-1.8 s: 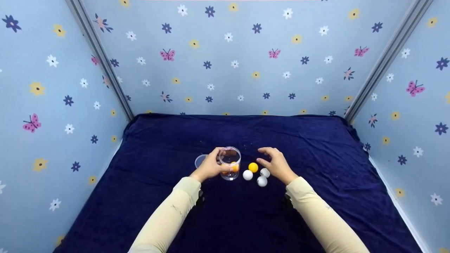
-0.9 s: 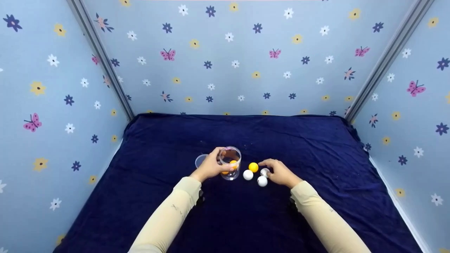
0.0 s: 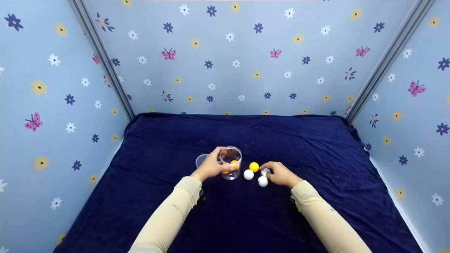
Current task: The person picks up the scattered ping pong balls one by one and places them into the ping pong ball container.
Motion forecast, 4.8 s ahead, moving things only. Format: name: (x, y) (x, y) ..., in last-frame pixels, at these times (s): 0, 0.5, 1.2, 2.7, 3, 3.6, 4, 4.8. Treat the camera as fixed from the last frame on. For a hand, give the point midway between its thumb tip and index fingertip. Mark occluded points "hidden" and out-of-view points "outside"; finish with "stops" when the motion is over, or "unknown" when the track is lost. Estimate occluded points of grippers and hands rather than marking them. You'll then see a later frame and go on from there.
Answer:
white ping pong ball: (266, 172) (264, 164) (256, 152) (243, 149) (240, 150) (235, 153) (234, 154) (233, 167)
right hand: (259, 168) (257, 158) (250, 147) (237, 144) (233, 146) (230, 150) stops

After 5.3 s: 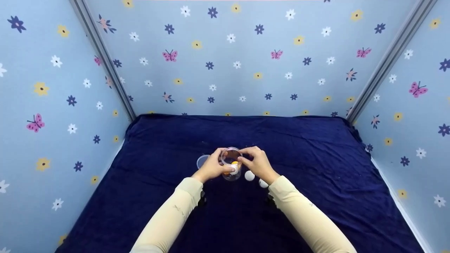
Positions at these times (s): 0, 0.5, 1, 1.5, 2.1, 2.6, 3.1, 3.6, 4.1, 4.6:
right hand: (233, 152) (240, 151) (248, 152) (252, 155) (255, 159) (257, 165) (257, 170) (257, 177) stops

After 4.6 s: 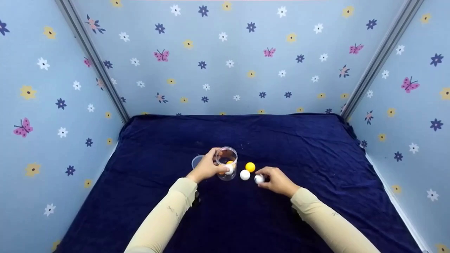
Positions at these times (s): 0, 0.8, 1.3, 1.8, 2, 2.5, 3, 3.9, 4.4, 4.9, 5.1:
white ping pong ball: (259, 179) (258, 167) (256, 162) (252, 159) (250, 158) (244, 156) (238, 155) (233, 154) stops
right hand: (252, 176) (251, 164) (249, 159) (245, 156) (243, 156) (237, 154) (231, 152) (228, 151) stops

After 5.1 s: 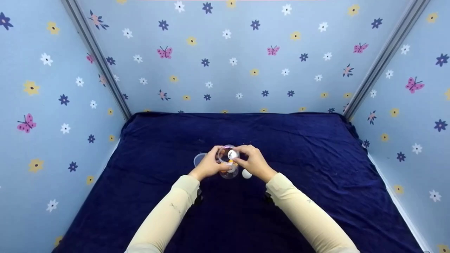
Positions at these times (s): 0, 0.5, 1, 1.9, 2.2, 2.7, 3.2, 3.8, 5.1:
orange ping pong ball: (252, 166) (252, 166) (252, 166) (252, 166) (252, 166) (252, 166) (252, 166) (253, 163) (256, 156)
right hand: (228, 151) (229, 151) (235, 149) (247, 158) (248, 161) (248, 162) (246, 163) (247, 160) (249, 153)

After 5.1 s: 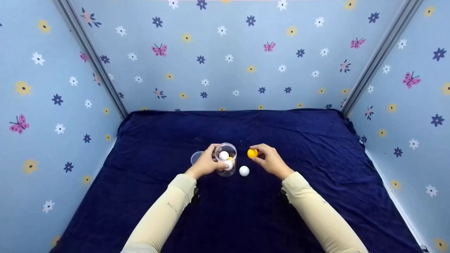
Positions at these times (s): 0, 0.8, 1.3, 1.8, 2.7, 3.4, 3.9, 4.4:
orange ping pong ball: (252, 153) (248, 151) (242, 150) (236, 150) (228, 152) (221, 158) stops
right hand: (246, 150) (243, 148) (237, 147) (230, 148) (224, 149) (222, 151) (226, 148) (234, 148)

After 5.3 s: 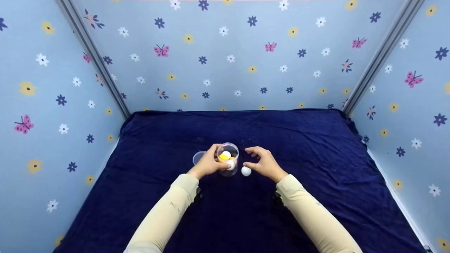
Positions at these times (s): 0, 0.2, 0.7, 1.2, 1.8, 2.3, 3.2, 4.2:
white ping pong ball: (246, 171) (246, 171) (246, 171) (246, 171) (246, 170) (246, 164) (248, 156) (244, 147)
right hand: (240, 154) (240, 156) (240, 162) (239, 167) (240, 167) (240, 161) (242, 153) (237, 145)

